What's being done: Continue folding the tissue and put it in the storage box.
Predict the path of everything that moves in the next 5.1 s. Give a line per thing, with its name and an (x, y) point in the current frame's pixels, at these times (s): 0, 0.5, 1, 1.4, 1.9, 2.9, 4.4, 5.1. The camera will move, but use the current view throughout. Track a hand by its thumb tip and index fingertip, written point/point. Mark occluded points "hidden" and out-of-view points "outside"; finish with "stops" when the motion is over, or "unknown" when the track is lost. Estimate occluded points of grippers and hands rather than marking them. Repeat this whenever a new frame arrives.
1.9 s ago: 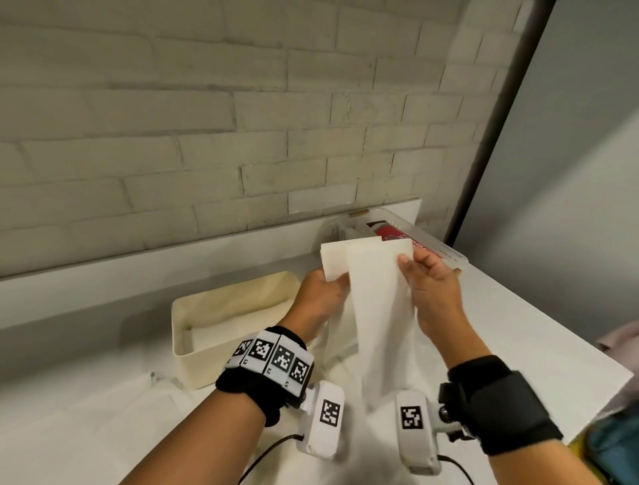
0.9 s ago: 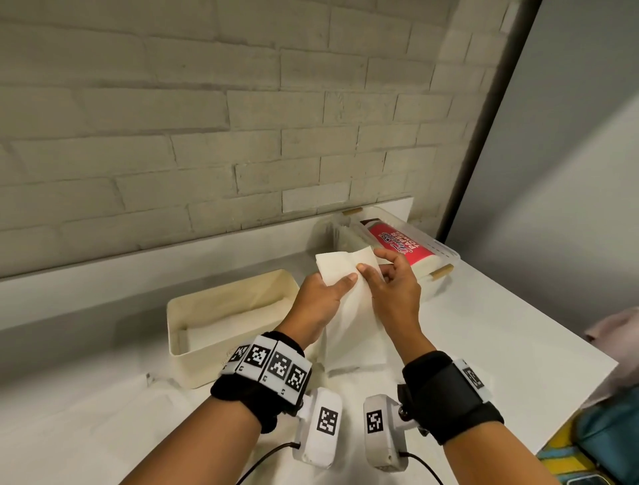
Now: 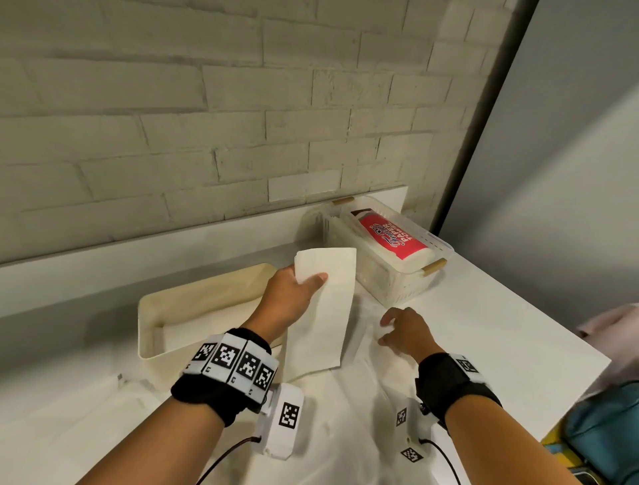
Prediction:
folded white tissues: (323, 310) (325, 310) (324, 300) (316, 320) (337, 311) (346, 314) (215, 314) (229, 321)
white tissue sheet: (384, 365) (387, 367) (416, 317) (357, 311) hidden hidden hidden hidden
left hand: (322, 268)/(318, 267) (324, 271)/(321, 269) (322, 261)/(319, 261) (334, 265)/(340, 263) (309, 239)/(341, 256) (327, 258)/(342, 264) (154, 307)/(155, 299) (178, 332)/(178, 327)
right hand: (379, 341)/(382, 326) (381, 341)/(381, 333) (419, 276)/(416, 273) (375, 252)/(372, 246) (363, 253)/(362, 251) (360, 248)/(364, 243) (255, 298)/(262, 296) (267, 316)/(268, 311)

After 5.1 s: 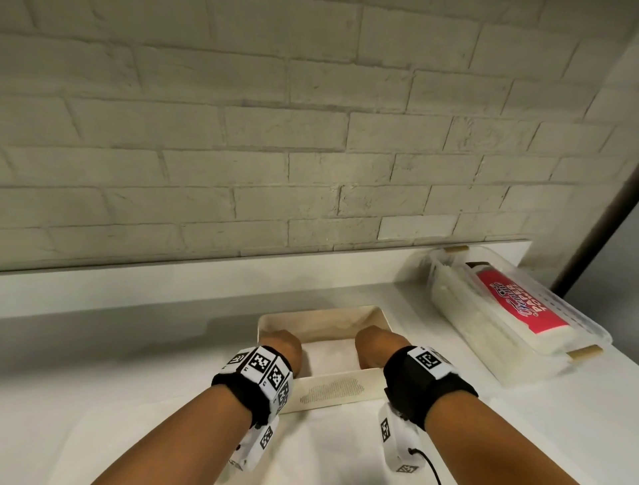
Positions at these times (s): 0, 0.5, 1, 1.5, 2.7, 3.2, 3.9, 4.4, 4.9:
folded white tissues: (329, 357) (333, 358) (315, 355) stops
folded white tissues: hidden hidden hidden (508, 473) outside (539, 484) (493, 442) (453, 411) (453, 414)
left hand: (287, 358)/(284, 351) (311, 357)/(299, 355) (478, 405)/(468, 400) (471, 433)/(466, 424) (522, 442)/(507, 428) (512, 402)/(487, 397) (489, 396)/(481, 377) (455, 367)/(447, 355) (455, 368)/(446, 355)
right hand: (370, 363)/(369, 355) (350, 351)/(354, 347) (516, 425)/(509, 404) (510, 479)/(513, 450) (510, 458)/(509, 438) (544, 451)/(538, 444) (547, 425)/(542, 408) (525, 458)/(533, 438) (537, 467)/(550, 461)

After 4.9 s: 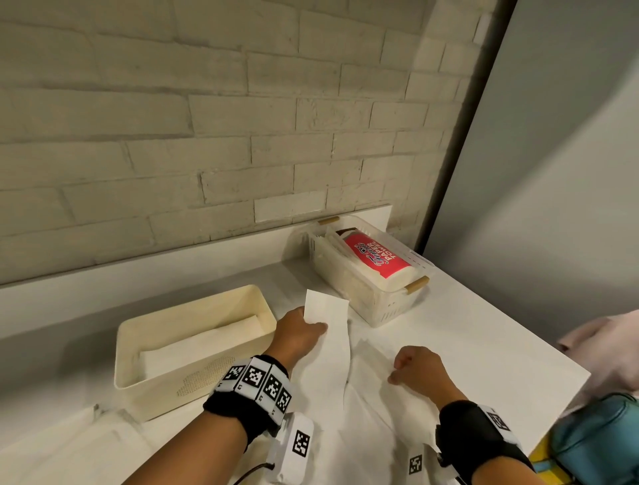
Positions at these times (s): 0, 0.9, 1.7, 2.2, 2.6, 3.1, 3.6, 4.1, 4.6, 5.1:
folded white tissues: (324, 360) (332, 333) (337, 340) (329, 329) (316, 304) (309, 307) (324, 327) (326, 331) (314, 325) (238, 298)
white tissue sheet: (387, 392) (391, 318) hidden hidden hidden hidden hidden hidden hidden hidden
white tissue sheet: hidden hidden hidden hidden (381, 391) (381, 309) hidden hidden hidden hidden
left hand: (322, 321)/(318, 313) (331, 307)/(332, 301) (334, 286)/(343, 291) (321, 283)/(326, 288) (310, 275)/(315, 279) (305, 275)/(311, 281) (297, 262)/(318, 279) (315, 277)/(323, 280) (322, 293)/(322, 297) (185, 291)/(178, 263)
right hand: (393, 381)/(398, 372) (401, 315)/(381, 287) (338, 298)/(344, 301) (331, 317)/(340, 316) (377, 375)/(404, 351) (382, 296)/(370, 275) (321, 289)/(330, 286) (317, 289)/(334, 282) (304, 266)/(308, 262) (290, 234)/(299, 221)

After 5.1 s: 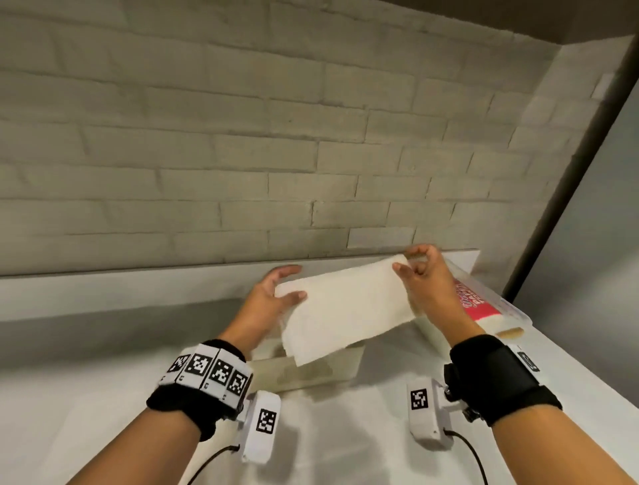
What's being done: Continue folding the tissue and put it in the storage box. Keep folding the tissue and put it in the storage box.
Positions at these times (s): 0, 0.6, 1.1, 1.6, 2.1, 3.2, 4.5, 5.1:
folded white tissues: (347, 308) (290, 323) (292, 329) (290, 329) (283, 359) stops
white tissue sheet: hidden hidden hidden hidden outside outside (226, 439) (230, 397)
left hand: (305, 294)/(304, 271) (269, 343)/(263, 323) (262, 351)/(262, 340) (269, 347)/(266, 345) (287, 331)/(287, 323) outside/(252, 474) (223, 410)/(218, 425) (216, 384)/(212, 375)
right hand: (394, 262)/(404, 252) (332, 327)/(333, 323) (331, 344)/(333, 338) (326, 335)/(330, 343) (320, 314)/(323, 298) (275, 472)/(269, 481) (237, 432)/(241, 429) (226, 403)/(232, 392)

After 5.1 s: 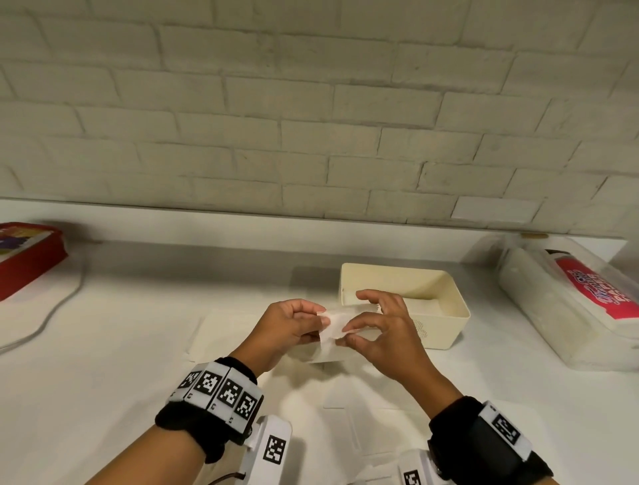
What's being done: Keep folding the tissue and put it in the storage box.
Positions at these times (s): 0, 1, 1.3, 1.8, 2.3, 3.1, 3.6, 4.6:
white tissue sheet: (339, 335) (338, 329) (339, 340) (338, 335) (342, 317) (369, 290) (380, 295) (400, 286)
left hand: (327, 321)/(324, 313) (332, 291)/(334, 297) (339, 294)/(338, 302) (331, 284)/(332, 299) (368, 262)/(358, 275) (375, 312)/(373, 285) (316, 332)/(314, 318) (359, 272)/(363, 252)
right hand: (336, 340)/(341, 331) (339, 318)/(347, 312) (337, 320)/(342, 305) (343, 311)/(351, 305) (349, 284)/(362, 280) (367, 288)/(364, 273) (419, 269)/(420, 255) (443, 285)/(442, 262)

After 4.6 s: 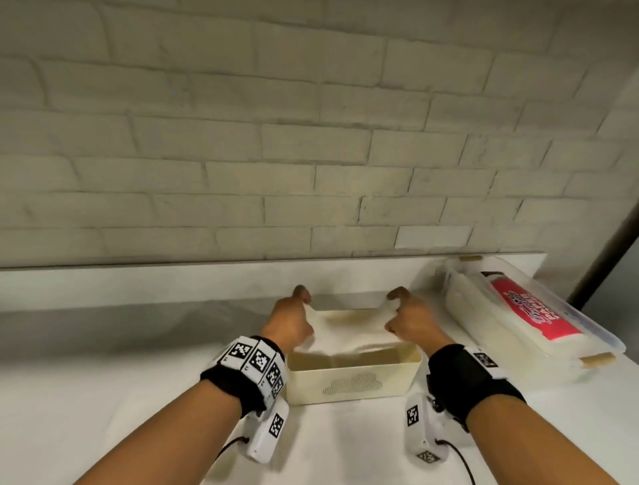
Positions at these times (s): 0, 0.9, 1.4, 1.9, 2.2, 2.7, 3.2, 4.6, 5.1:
white tissue sheet: (349, 330) (354, 350) (342, 354) (342, 354) (342, 354) (342, 354) (342, 354) (342, 354) hidden
white tissue sheet: hidden hidden outside outside (335, 479) (330, 483) (353, 427) (345, 473) (378, 394)
left hand: (305, 322)/(307, 299) (318, 344)/(313, 333) (296, 391)/(293, 368) (270, 461)/(263, 436) outside/(287, 458) (300, 426)/(308, 424) outside (331, 458)/(334, 464) (350, 400)/(339, 379)
right hand: (392, 324)/(389, 299) (382, 341)/(375, 324) (313, 484)/(302, 453) (306, 463)/(303, 466) (330, 431)/(327, 431) (306, 445)/(306, 434) (350, 415)/(348, 410) outside (380, 368)/(382, 365)

